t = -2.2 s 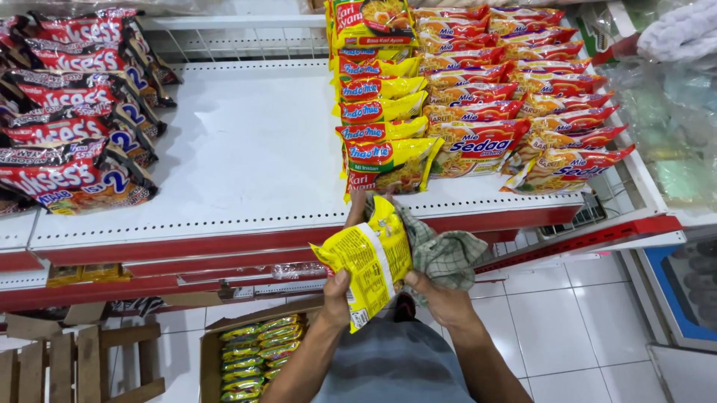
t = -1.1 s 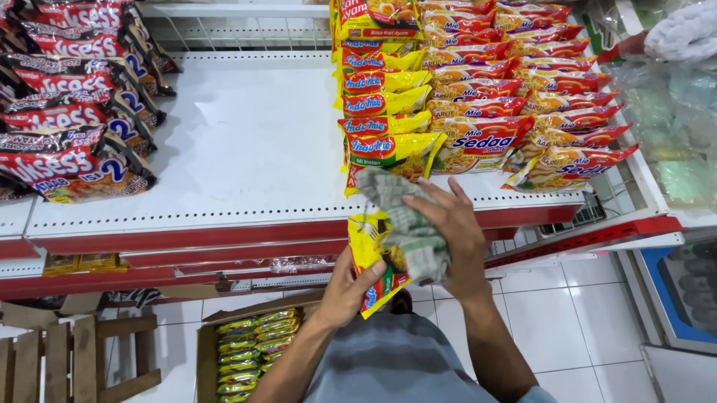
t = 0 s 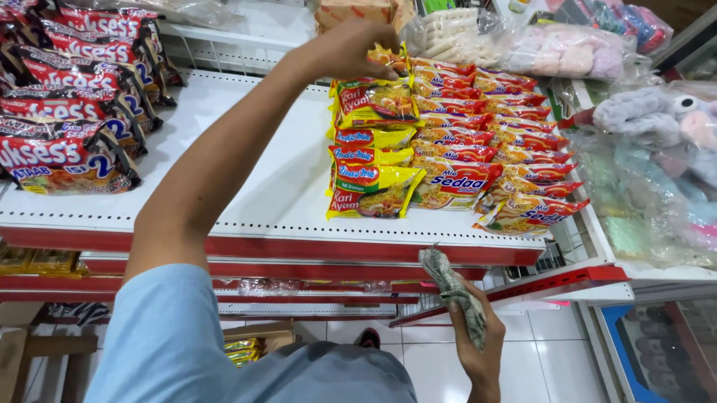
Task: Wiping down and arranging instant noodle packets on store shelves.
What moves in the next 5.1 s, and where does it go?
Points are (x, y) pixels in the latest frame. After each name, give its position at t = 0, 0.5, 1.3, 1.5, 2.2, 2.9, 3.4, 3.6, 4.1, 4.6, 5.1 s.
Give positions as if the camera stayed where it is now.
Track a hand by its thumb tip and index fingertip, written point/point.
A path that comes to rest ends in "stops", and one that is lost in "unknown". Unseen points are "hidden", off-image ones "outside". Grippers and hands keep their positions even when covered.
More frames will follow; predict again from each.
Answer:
yellow Indomie Kari Ayam noodle packet: (378, 104) (376, 120) hidden hidden hidden (368, 90) stops
green checked cloth: (456, 293) (433, 290) (377, 346) (405, 358) (391, 371) (292, 295) (334, 256) (313, 292) (369, 262) (390, 265) (384, 271)
yellow-green Mie Sedaap noodle packet: hidden hidden hidden outside outside (272, 331) (316, 304) (334, 293) (341, 301) (364, 279) (375, 271)
left hand: (396, 80)/(394, 55) (393, 135)/(410, 107) (249, 372)/(253, 384) (263, 398)/(256, 393) outside (255, 317)/(273, 300) (294, 284)/(331, 287) (317, 293)/(336, 276) (325, 285)/(347, 262) (353, 278)/(363, 239) (358, 268)/(369, 227)
right hand: (453, 301)/(459, 279) (430, 298)/(435, 273) (376, 348)/(382, 346) (401, 356)/(408, 359) (384, 371)/(409, 364) (296, 310)/(298, 284) (319, 277)/(329, 246) (306, 300)/(312, 263) (356, 272)/(366, 245) (379, 268)/(389, 243) (379, 267)/(394, 246)

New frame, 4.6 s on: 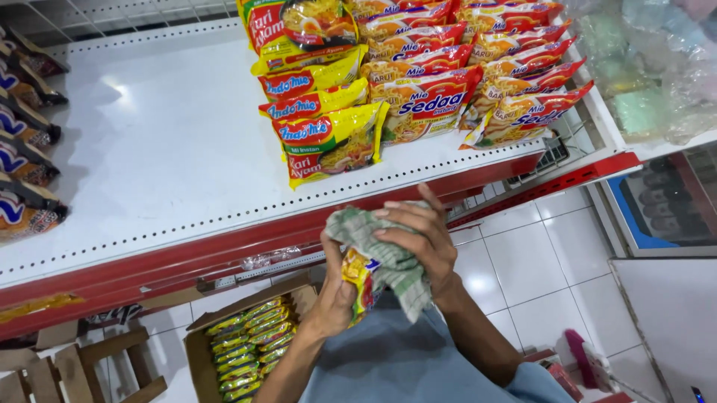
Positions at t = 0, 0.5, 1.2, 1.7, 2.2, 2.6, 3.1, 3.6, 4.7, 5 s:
green checked cloth: (385, 257) (380, 266) (346, 257) (331, 287) (336, 248) (332, 235) (351, 199) (373, 207) (348, 216) (326, 257)
yellow-green Mie Sedaap noodle packet: (361, 280) (369, 275) (337, 228) (313, 213) (333, 217) (324, 246) (316, 241) (330, 234) (335, 261) (335, 246)
left hand: (349, 278)/(350, 218) (351, 273)/(354, 206) (305, 225)/(340, 184) (266, 211)/(304, 162) (286, 225)/(338, 194) (285, 231)/(336, 196) (302, 229)/(313, 197) (318, 223)/(331, 210) (303, 231)/(344, 204) (307, 230)/(335, 204)
right hand: (373, 266)/(378, 232) (373, 263)/(384, 235) (341, 285)/(337, 247) (328, 312)/(316, 266) (332, 287)/(324, 230) (324, 278)/(322, 216) (345, 233)/(339, 184) (360, 231)/(365, 179) (335, 257)/(339, 198) (324, 283)/(320, 227)

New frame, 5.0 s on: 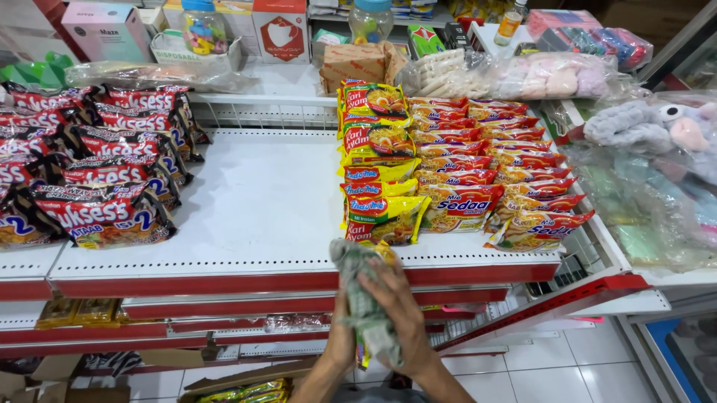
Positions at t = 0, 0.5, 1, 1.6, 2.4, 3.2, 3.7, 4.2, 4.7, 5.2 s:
green checked cloth: (366, 300) (392, 273) (413, 265) (356, 312) (394, 265) (440, 280) (435, 262) (419, 272) (469, 237) (463, 231)
yellow-green Mie Sedaap noodle packet: (370, 302) (376, 312) (388, 310) (347, 269) (375, 297) (370, 279) (367, 277) (346, 278) (240, 165) (314, 131)
left hand: (346, 288)/(372, 273) (356, 284)/(385, 264) (380, 291)/(396, 266) (318, 259)/(367, 245) (342, 274)/(379, 256) (330, 277)/(325, 256) (326, 286)/(324, 267) (340, 303)/(297, 277) (236, 169)/(218, 147) (312, 138)/(312, 111)
right hand: (359, 323)/(366, 275) (381, 293)/(395, 249) (402, 283)/(415, 241) (351, 340)/(359, 299) (380, 289)/(392, 242) (408, 285)/(412, 258) (408, 267)/(420, 243) (403, 272)/(414, 252) (464, 237)/(492, 233) (451, 229)/(462, 223)

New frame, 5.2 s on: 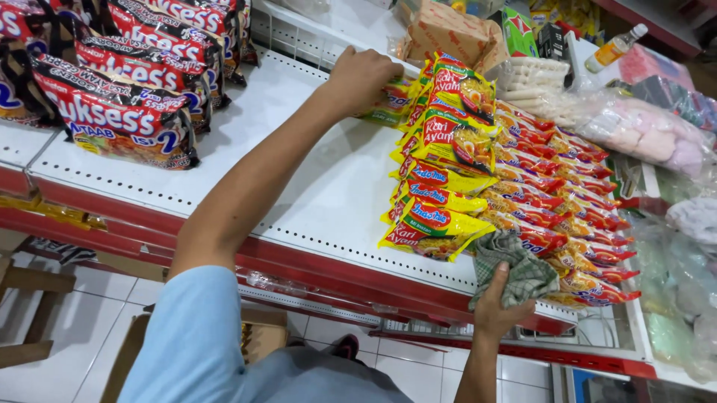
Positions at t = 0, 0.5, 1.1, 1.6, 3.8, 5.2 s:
green checked cloth: (513, 269) (513, 268) (513, 270) (511, 270) hidden (421, 353)
yellow-green Mie Sedaap noodle packet: (387, 98) (387, 89) (395, 79) (399, 83) hidden hidden
yellow-green Mie Sedaap noodle packet: hidden hidden hidden hidden outside (384, 387)
left hand: (381, 106)/(395, 76) (365, 91)/(384, 60) (382, 83)/(395, 48) (367, 79)/(354, 19) outside (369, 333)/(389, 341)
right hand: (504, 264)/(512, 259) (504, 264)/(511, 260) (504, 265)/(510, 262) (503, 267)/(509, 264) (558, 264)/(567, 260) (411, 380)/(406, 346)

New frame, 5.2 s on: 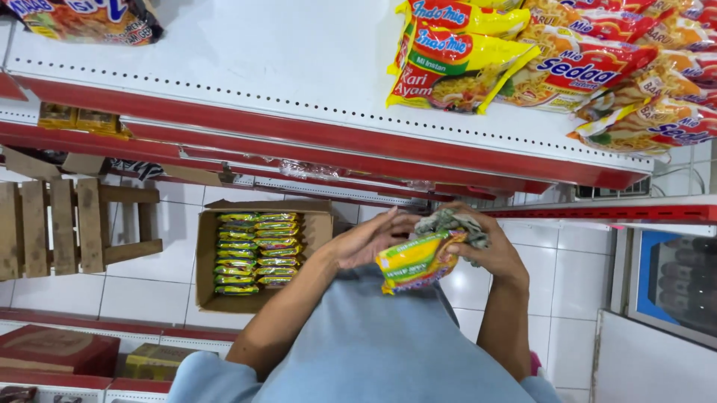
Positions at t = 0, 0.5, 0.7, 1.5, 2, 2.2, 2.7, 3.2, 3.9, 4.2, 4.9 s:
green checked cloth: (457, 226) (460, 196) (462, 205) (436, 176) (413, 197) (434, 180) (451, 176) (436, 185) (392, 229) (408, 197) (422, 204)
yellow-green Mie Sedaap noodle packet: (419, 260) (409, 248) (395, 224) (408, 202) (424, 184) (413, 194) (408, 190) (428, 190) (411, 155) (426, 167) (424, 162)
left hand: (400, 211)/(425, 218) (399, 223)/(419, 227) (379, 202)/(405, 208) (386, 174)/(426, 166) (387, 177)/(421, 171) (386, 175)/(427, 170) (391, 167)/(432, 163) (407, 161)/(451, 143) (378, 135)/(415, 117) (380, 159)/(424, 157) (379, 164)/(430, 156)
right hand: (446, 252)/(441, 221) (440, 207)/(448, 191) (445, 226)/(451, 193) (404, 227)/(416, 178) (393, 234)/(392, 200) (390, 231)/(404, 179) (405, 221)/(432, 168) (400, 224)/(427, 176) (395, 231)/(392, 223) (393, 224)/(399, 197) (399, 236)/(420, 180)

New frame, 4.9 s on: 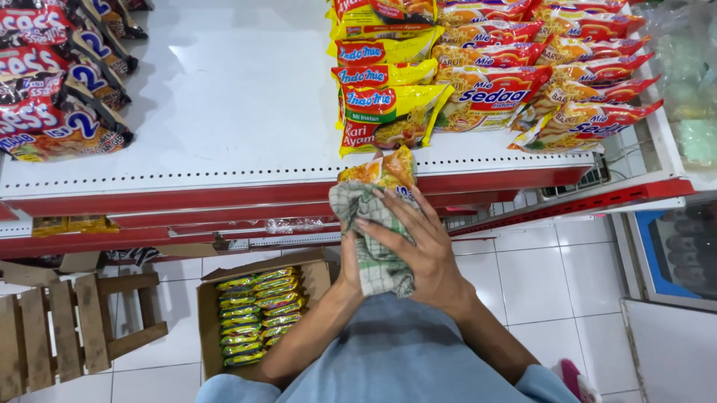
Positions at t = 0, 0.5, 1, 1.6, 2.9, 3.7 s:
green checked cloth: (376, 237) (385, 241) (393, 246) (456, 234) (419, 220) (434, 196)
yellow-green Mie Sedaap noodle packet: (381, 197) (382, 193) (375, 190) (390, 212) (399, 239) (394, 240)
left hand: (340, 207)/(386, 190) (352, 213)/(377, 188) (361, 201)/(370, 163) (360, 201)/(378, 153) (361, 208)/(413, 196) (361, 214)/(405, 207)
right hand: (364, 270)/(367, 217) (369, 275)/(378, 224) (381, 260)/(394, 222) (421, 242)/(433, 197) (396, 230)/(402, 204) (416, 218)/(427, 191)

